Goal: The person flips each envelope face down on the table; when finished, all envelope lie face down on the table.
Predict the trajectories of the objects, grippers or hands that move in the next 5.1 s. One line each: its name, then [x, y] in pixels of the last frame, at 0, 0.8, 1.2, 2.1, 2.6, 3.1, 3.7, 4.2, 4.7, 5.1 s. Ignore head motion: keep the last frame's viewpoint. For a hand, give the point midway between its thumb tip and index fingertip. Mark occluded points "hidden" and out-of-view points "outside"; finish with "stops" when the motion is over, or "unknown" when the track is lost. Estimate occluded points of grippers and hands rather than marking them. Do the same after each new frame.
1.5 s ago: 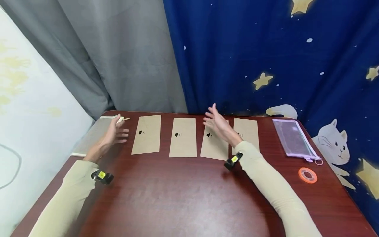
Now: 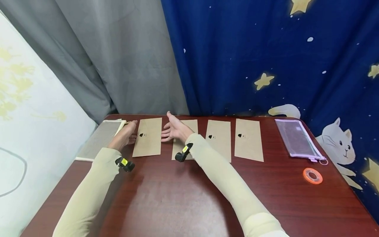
brown paper envelope: [149, 137] [148, 134] [148, 132] [147, 123] [148, 123] [146, 122] [148, 122] [149, 128] [149, 138] [149, 138]
left hand: [129, 125] [134, 132] [132, 126] [135, 118] [136, 116] [140, 129] [138, 131] [136, 131] [133, 138] [132, 139]
right hand: [162, 120] [158, 131] [157, 131] [134, 128] [136, 125] [136, 126] [150, 120] [157, 125] [161, 136] [159, 134]

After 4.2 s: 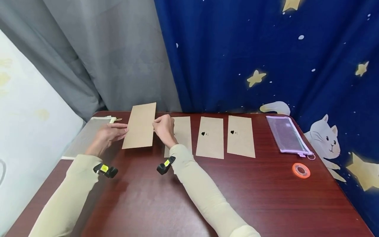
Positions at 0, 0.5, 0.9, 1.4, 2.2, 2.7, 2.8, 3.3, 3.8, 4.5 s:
brown paper envelope: [140, 126] [140, 136] stops
brown paper envelope: [179, 136] [179, 136] [179, 136] [179, 136] [179, 136] [179, 136] [179, 136] [179, 133] [179, 127] [180, 123]
left hand: [126, 129] [124, 136] [123, 137] [133, 130] [159, 127] [161, 127] [161, 127] [161, 125] [161, 122] [162, 116]
right hand: [149, 122] [153, 134] [151, 132] [160, 127] [189, 127] [187, 126] [188, 127] [186, 129] [186, 122] [186, 123]

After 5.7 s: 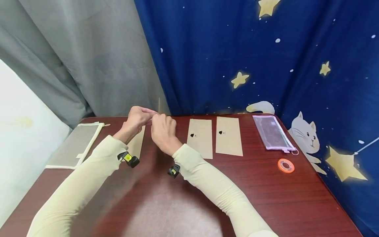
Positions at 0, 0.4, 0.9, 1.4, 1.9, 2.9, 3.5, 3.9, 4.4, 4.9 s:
brown paper envelope: [159, 122] [161, 121] [160, 121] [163, 122] [163, 130] [164, 140] stops
left hand: [153, 115] [152, 127] [152, 129] [149, 130] [147, 134] [149, 142] [169, 132] [179, 130] stops
right hand: [152, 125] [153, 121] [157, 118] [166, 117] [171, 127] [175, 135] [191, 126] [208, 129] [209, 132] [206, 131]

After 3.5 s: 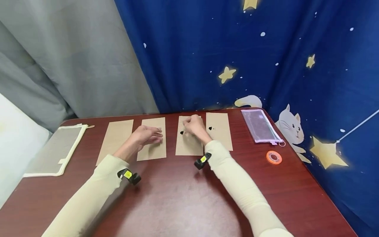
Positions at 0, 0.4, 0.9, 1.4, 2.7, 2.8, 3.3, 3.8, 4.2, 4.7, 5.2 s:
brown paper envelope: [189, 136] [189, 136] [189, 136] [188, 132] [185, 122] [185, 121] [183, 121] [183, 119] [183, 119] [184, 120] [185, 125]
left hand: [157, 131] [168, 128] [172, 129] [171, 130] [170, 116] [171, 115] [172, 114] [171, 122] [174, 125] [168, 127] [168, 127]
right hand: [180, 124] [198, 126] [199, 129] [196, 128] [184, 119] [177, 122] [175, 124] [177, 118] [182, 117] [189, 114] [193, 123]

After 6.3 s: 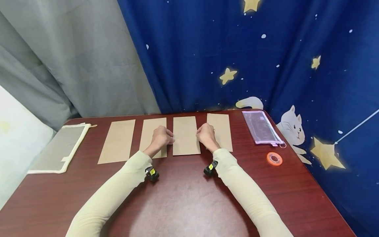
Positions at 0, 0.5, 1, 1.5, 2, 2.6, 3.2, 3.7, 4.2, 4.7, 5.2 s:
brown paper envelope: [220, 132] [220, 132] [220, 132] [220, 132] [219, 132] [221, 130] [219, 123] [214, 121] [218, 116] [222, 115] hidden
left hand: [170, 139] [171, 138] [186, 127] [203, 125] [203, 126] [204, 127] [206, 119] [206, 116] [212, 127] [212, 129] unknown
right hand: [194, 134] [194, 131] [220, 126] [229, 125] [227, 128] [228, 126] [219, 121] [211, 125] [216, 118] [227, 114] unknown

